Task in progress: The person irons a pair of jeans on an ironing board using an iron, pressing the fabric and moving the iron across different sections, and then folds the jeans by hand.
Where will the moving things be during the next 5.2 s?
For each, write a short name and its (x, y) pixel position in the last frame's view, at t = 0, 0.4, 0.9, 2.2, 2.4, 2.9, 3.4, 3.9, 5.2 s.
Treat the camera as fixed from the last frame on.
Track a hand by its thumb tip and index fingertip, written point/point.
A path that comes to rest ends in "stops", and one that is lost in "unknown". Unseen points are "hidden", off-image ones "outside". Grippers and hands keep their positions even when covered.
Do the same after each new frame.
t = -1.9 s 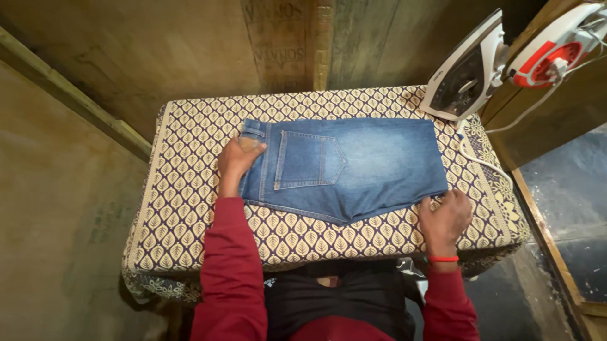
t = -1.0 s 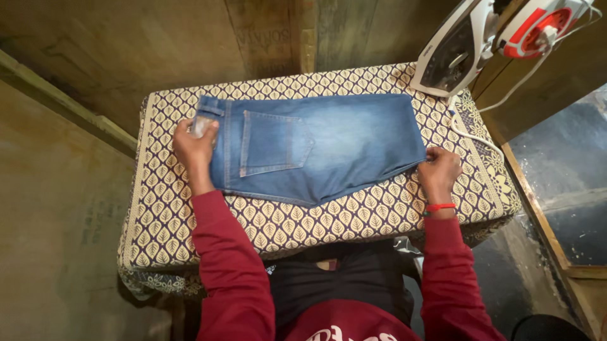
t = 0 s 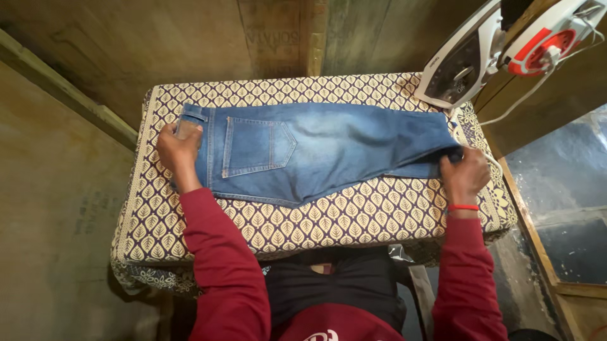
blue denim jeans: (313, 152) (324, 152) (333, 152) (347, 160) (352, 160) (343, 155) (327, 158) (296, 159) (327, 151)
left hand: (202, 131)/(182, 131) (201, 130)/(181, 130) (195, 130)/(177, 130) (377, 130)/(373, 116) (376, 137)/(374, 124) (386, 168)/(391, 140) (338, 116)/(354, 115) (331, 141)/(333, 139) (254, 128)/(255, 126)
right hand: (454, 155)/(469, 143) (496, 144)/(495, 136) (526, 152)/(523, 132) (519, 162)/(532, 161) (527, 159)/(535, 162) (541, 165)/(542, 160) (465, 106)/(467, 105) (307, 209)/(303, 201) (382, 163)/(381, 154)

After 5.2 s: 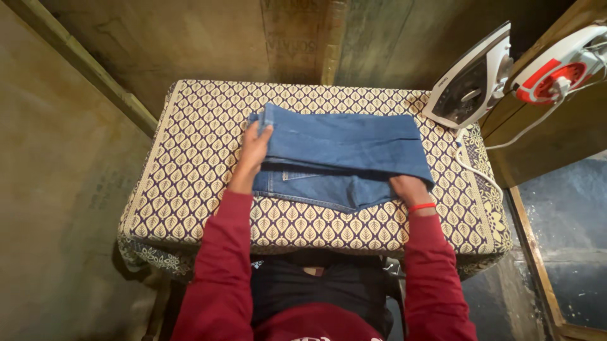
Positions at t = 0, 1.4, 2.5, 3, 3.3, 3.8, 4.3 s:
blue denim jeans: (337, 156) (320, 154) (320, 153) (328, 163) (325, 160) (330, 156) (331, 158)
left hand: (270, 126)/(271, 125) (408, 118)/(398, 112) (408, 114)/(397, 112) (359, 153)/(358, 137) (416, 124)/(408, 107) (425, 114)/(411, 100) (316, 127)/(307, 111)
right hand: (389, 175)/(389, 166) (424, 187)/(426, 180) (426, 193)/(423, 198) (421, 162)/(430, 159) (409, 165)/(412, 165) (414, 165)/(412, 144) (428, 153)/(430, 148)

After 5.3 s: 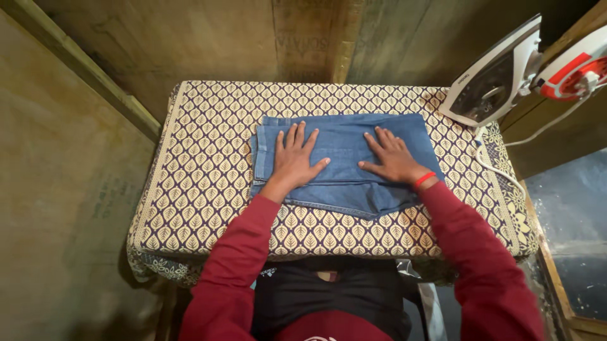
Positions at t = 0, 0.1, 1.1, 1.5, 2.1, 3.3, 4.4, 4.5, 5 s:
white and grey steam iron: (491, 78) (491, 78) (491, 78) (491, 78) (491, 78) (491, 118) (434, 172) (430, 159) (441, 167)
left hand: (327, 162)/(315, 129) (328, 164)/(313, 130) (330, 163)/(310, 129) (416, 168)/(415, 149) (417, 176)/(413, 152) (401, 160)/(409, 142) (385, 137)/(382, 111) (384, 140)/(385, 112) (391, 152)/(389, 131)
right hand: (362, 164)/(369, 132) (372, 162)/(379, 131) (424, 184)/(433, 164) (426, 196)/(451, 159) (444, 195)/(465, 165) (514, 122)/(508, 125) (452, 170)/(455, 140) (446, 156)/(453, 127) (457, 160)/(460, 134)

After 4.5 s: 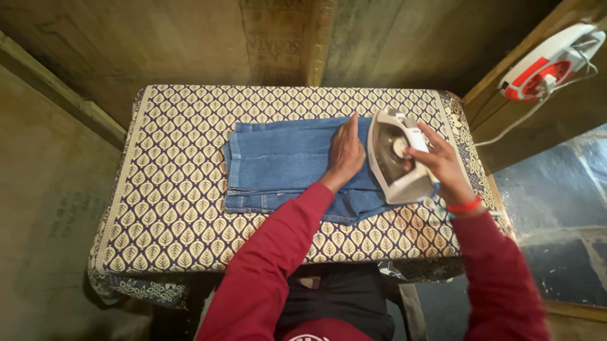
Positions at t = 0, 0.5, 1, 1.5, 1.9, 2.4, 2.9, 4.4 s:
white and grey steam iron: (399, 157) (411, 165) (423, 167) (425, 166) (420, 155) (442, 175) (436, 170) (415, 178)
left hand: (356, 140)/(355, 113) (363, 152)/(360, 131) (365, 152)/(363, 130) (370, 156)/(363, 132) (373, 161)/(363, 132) (363, 152)/(363, 132) (374, 188)/(360, 134) (339, 177)/(330, 146)
right hand: (413, 154)/(419, 125) (424, 157)/(426, 131) (439, 159)/(441, 135) (441, 159)/(442, 135) (432, 147)/(436, 124) (463, 174)/(453, 145) (460, 166)/(444, 140) (429, 172)/(423, 145)

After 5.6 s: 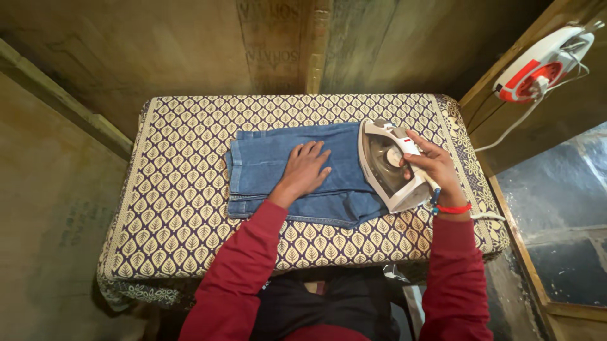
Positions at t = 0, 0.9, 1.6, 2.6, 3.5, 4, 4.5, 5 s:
white and grey steam iron: (393, 165) (392, 166) (391, 159) (392, 161) (386, 165) (402, 173) stops
left hand: (329, 170)/(328, 151) (328, 170)/(328, 151) (328, 169)/(328, 150) (327, 162)/(317, 139) (325, 160)/(313, 137) (323, 160)/(312, 138) (324, 161)/(319, 145) (324, 164)/(326, 144)
right hand: (408, 156)/(406, 132) (406, 159)/(407, 134) (402, 150)/(404, 127) (412, 154)/(398, 129) (399, 154)/(394, 132) (419, 162)/(409, 137) (424, 168)/(412, 145) (419, 165)/(413, 143)

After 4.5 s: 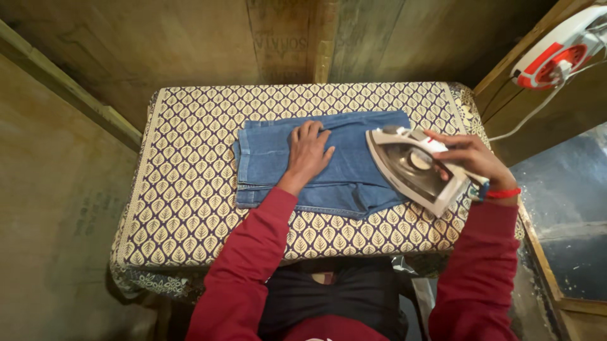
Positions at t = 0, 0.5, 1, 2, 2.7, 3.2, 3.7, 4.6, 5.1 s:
white and grey steam iron: (416, 168) (414, 166) (398, 150) (406, 168) (379, 167) (365, 175) (361, 168) (352, 151) (369, 156)
left hand: (333, 150)/(329, 134) (333, 153)/(335, 132) (334, 150)/(320, 125) (321, 145)/(318, 125) (310, 146)/(318, 128) (264, 150)/(242, 127) (255, 139)/(244, 134) (250, 136)/(237, 131) (263, 153)/(242, 130)
right hand: (437, 157)/(425, 134) (432, 154)/(426, 131) (410, 138)/(405, 119) (431, 157)/(411, 136) (400, 157)/(383, 136) (387, 163)/(367, 144) (382, 156)/(358, 139) (360, 136)/(355, 118) (377, 142)/(376, 120)

